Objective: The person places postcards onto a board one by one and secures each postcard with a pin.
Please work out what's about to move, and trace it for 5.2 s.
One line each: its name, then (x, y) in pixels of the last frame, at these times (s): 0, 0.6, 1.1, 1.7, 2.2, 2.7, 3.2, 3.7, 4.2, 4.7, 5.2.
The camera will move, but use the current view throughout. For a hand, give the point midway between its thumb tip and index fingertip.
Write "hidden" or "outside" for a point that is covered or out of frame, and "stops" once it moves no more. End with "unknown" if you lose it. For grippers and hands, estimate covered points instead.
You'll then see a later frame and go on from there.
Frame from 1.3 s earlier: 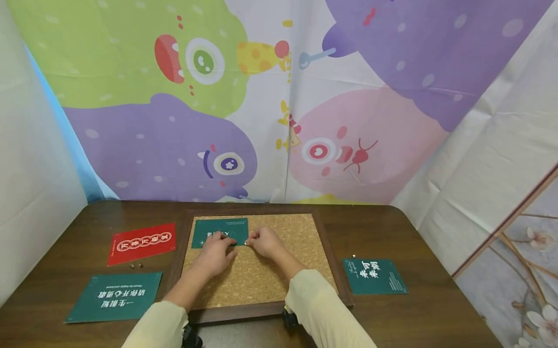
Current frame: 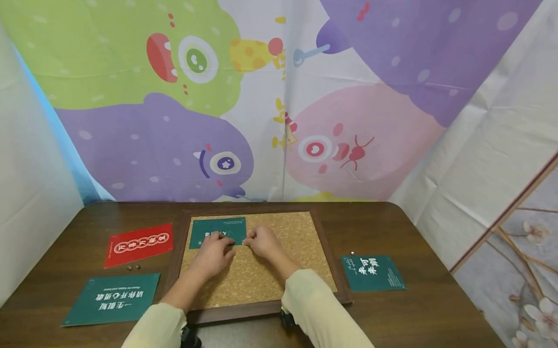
left hand: (235, 243) (235, 243) (235, 243) (234, 242) (229, 239) (212, 234) (199, 235) (190, 238) (187, 240) (185, 243) (182, 244)
right hand: (245, 239) (246, 239) (245, 238) (252, 231) (262, 228) (272, 225) (284, 224) (299, 224) (318, 227) (336, 230) (356, 236)

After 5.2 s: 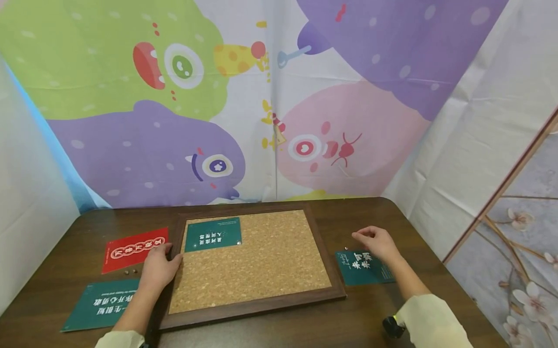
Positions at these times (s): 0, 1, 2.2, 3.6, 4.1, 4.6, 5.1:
green postcard with four large white characters: (366, 267) (366, 267) (366, 265) (357, 248) (350, 242) (341, 235) (331, 233)
right hand: (349, 232) (373, 247) (374, 247) (372, 226) (364, 221) (356, 215) (346, 214)

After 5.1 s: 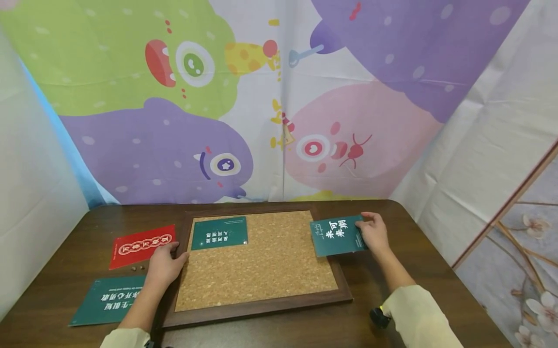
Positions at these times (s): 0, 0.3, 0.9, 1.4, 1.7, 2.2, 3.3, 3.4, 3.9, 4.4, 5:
green postcard with four large white characters: (339, 235) (333, 233) (326, 230) (317, 229) (314, 228) (307, 227) (296, 228) (295, 228) (291, 228) (287, 228) (284, 229)
right hand: (353, 216) (348, 213) (341, 211) (333, 210) (329, 210) (323, 210) (314, 211) (313, 211) (309, 211) (305, 213) (299, 216)

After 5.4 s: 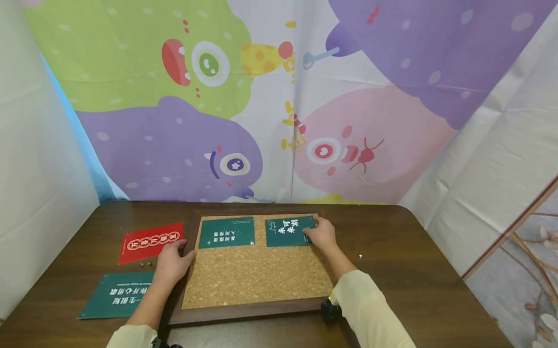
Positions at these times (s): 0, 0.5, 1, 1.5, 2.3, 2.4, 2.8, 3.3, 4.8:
right hand: (305, 220) (304, 222) (305, 224) (307, 221) (327, 223) (330, 223) (337, 227) (344, 230) (355, 249)

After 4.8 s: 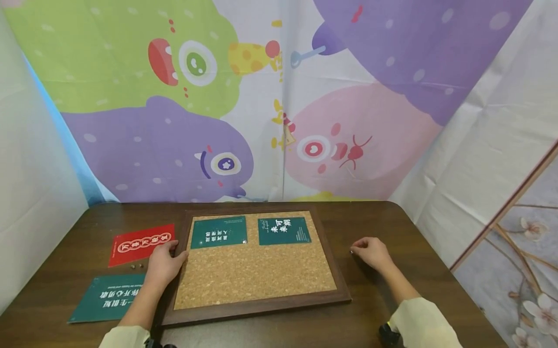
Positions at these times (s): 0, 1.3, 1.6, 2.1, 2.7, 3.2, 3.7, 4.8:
small metal push pin: (351, 251) (350, 253) (351, 252) (349, 250) (342, 243) (335, 238) (329, 236) (319, 233)
left hand: (184, 244) (184, 244) (184, 244) (184, 244) (184, 244) (187, 237) (207, 226) (243, 227)
right hand: (347, 245) (345, 248) (345, 248) (345, 247) (338, 240) (331, 235) (326, 233) (315, 229)

